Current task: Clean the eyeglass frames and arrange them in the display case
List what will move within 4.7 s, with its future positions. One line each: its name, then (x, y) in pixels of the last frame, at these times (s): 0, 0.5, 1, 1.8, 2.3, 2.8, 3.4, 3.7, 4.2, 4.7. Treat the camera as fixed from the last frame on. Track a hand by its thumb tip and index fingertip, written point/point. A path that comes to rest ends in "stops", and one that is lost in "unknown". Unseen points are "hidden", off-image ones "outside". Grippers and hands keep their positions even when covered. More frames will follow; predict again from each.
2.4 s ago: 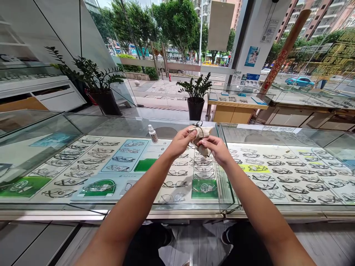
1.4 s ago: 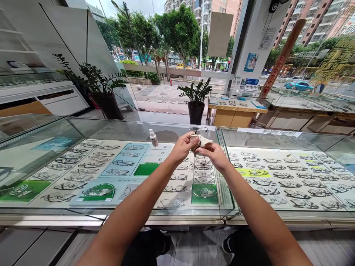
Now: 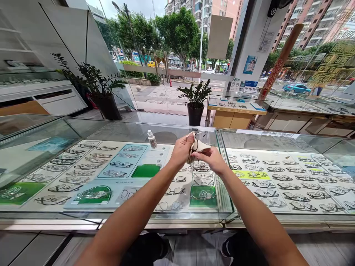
thin dark-framed eyeglasses: (196, 152) (207, 140) (207, 140) (205, 138) (206, 140) (207, 140) (207, 141) (206, 140) (206, 140) (209, 141)
beige cleaning cloth: (193, 146) (201, 157) (206, 159) (202, 156) (201, 157) (200, 157) (202, 157) (202, 157) (202, 156) hidden
left hand: (195, 134)/(195, 145) (202, 140)/(202, 150) (209, 150)/(211, 145) (207, 145)/(208, 142) (206, 145)/(206, 141) (204, 143)/(207, 143) (207, 149)/(210, 143) (205, 143)/(208, 144) (203, 139)/(205, 144) unknown
right hand: (195, 154)/(193, 153) (212, 139)/(209, 140) (208, 141)/(205, 142) (207, 142)/(204, 139) (207, 142)/(203, 140) (206, 143)/(204, 141) (208, 142)/(206, 141) (207, 142)/(205, 142) (209, 141)/(207, 140) (214, 139)/(213, 141)

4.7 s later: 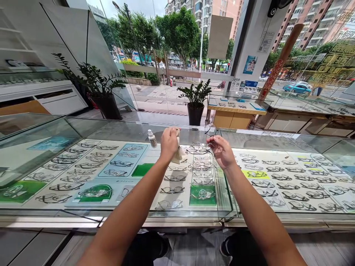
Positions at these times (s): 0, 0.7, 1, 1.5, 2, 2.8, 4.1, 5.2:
thin dark-framed eyeglasses: (209, 140) (202, 142) (200, 145) (198, 132) (205, 97) (203, 102) (205, 106) (207, 107)
right hand: (213, 138)/(212, 140) (211, 141)/(210, 145) (209, 143)/(209, 148) (212, 138)/(216, 131) (216, 103)/(223, 93) (216, 109)/(221, 97) (216, 113)/(218, 101) (216, 109)/(220, 101)

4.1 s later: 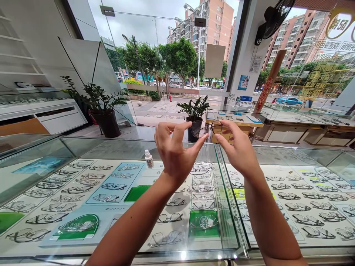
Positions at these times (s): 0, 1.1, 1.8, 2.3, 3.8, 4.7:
thin dark-framed eyeglasses: (205, 129) (207, 129) (203, 121) (201, 121) (200, 125) (205, 140)
left hand: (205, 134)/(192, 125) (203, 133)/(193, 127) (199, 130)/(184, 119) (195, 127)/(179, 112) (196, 128)/(186, 117) (203, 142)/(201, 122)
right hand: (217, 135)/(218, 122) (217, 131)/(220, 123) (221, 128)/(223, 115) (226, 124)/(223, 120) (221, 122)/(214, 125) (206, 141)/(206, 143)

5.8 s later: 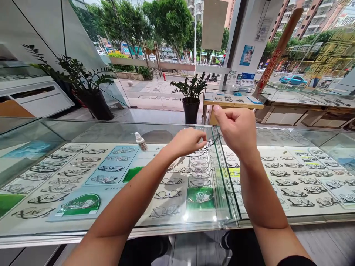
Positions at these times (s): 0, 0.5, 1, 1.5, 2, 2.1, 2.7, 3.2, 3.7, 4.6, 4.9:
thin dark-framed eyeglasses: (210, 142) (203, 155) (200, 150) (200, 151) (204, 146) (202, 135) (199, 111) (201, 111) (184, 102) (185, 104) (192, 104)
left hand: (204, 140)/(204, 143) (199, 159)/(199, 160) (194, 153)/(194, 152) (193, 155)/(193, 154) (200, 145)/(199, 147) (201, 135)/(199, 138) (198, 114)/(195, 116) (199, 115)/(196, 116) (177, 99)/(176, 106) (185, 109)/(185, 108) (192, 111)/(192, 112)
right hand: (215, 111)/(226, 129) (206, 114)/(222, 135) (203, 114)/(219, 134) (202, 114)/(224, 135) (212, 109)/(229, 120) (215, 114)/(229, 115) (206, 119)/(220, 114) (203, 118)/(219, 116) (214, 109)/(227, 114) (199, 125)/(191, 96) (216, 113)/(218, 81)

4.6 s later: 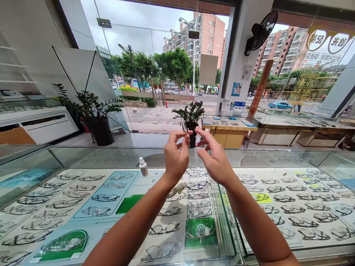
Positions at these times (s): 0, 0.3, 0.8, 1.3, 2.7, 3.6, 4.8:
thin dark-framed eyeglasses: (189, 133) (194, 132) (199, 133) (198, 132) (195, 138) (195, 138) (217, 157)
left hand: (189, 136)/(188, 135) (194, 137)/(194, 138) (188, 131)/(185, 135) (188, 133)/(185, 136) (187, 136)/(182, 140) (197, 138)/(192, 141) (159, 159)/(153, 168)
right hand: (200, 150)/(193, 127) (213, 140)/(213, 116) (224, 127)/(223, 127) (224, 129)/(223, 128) (221, 134)/(218, 124) (195, 146)/(194, 137) (212, 161)/(207, 163)

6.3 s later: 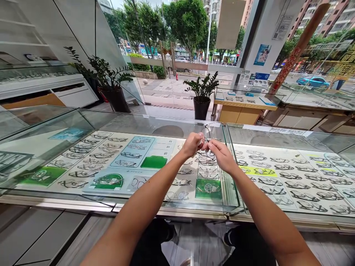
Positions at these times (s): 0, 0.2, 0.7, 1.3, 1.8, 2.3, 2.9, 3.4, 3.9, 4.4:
thin dark-framed eyeglasses: (207, 137) (207, 138) (217, 139) (223, 137) (223, 136) (223, 137) (224, 136) (224, 135) (214, 139) (209, 139)
beige cleaning cloth: (187, 151) (187, 151) (187, 151) (187, 151) (187, 151) (187, 151) (188, 151) (185, 137) (200, 144) (205, 143)
small white spray bottle: (198, 143) (199, 143) (208, 146) (183, 128) (162, 130) stops
left hand: (205, 132)/(199, 147) (204, 131)/(199, 147) (215, 144)/(202, 153) (188, 124)/(187, 131) (167, 133)/(162, 128) (167, 128)/(155, 122) (186, 152)/(184, 148) (184, 121)/(186, 125) (204, 131)/(198, 131) (205, 131)/(190, 136)
right hand: (208, 143)/(203, 151) (208, 143)/(203, 152) (219, 134)/(213, 141) (221, 134)/(214, 139) (220, 134)/(214, 139) (219, 134)/(214, 139) (220, 134)/(214, 139) (220, 134)/(214, 139) (210, 140)/(206, 149) (210, 143)/(204, 151)

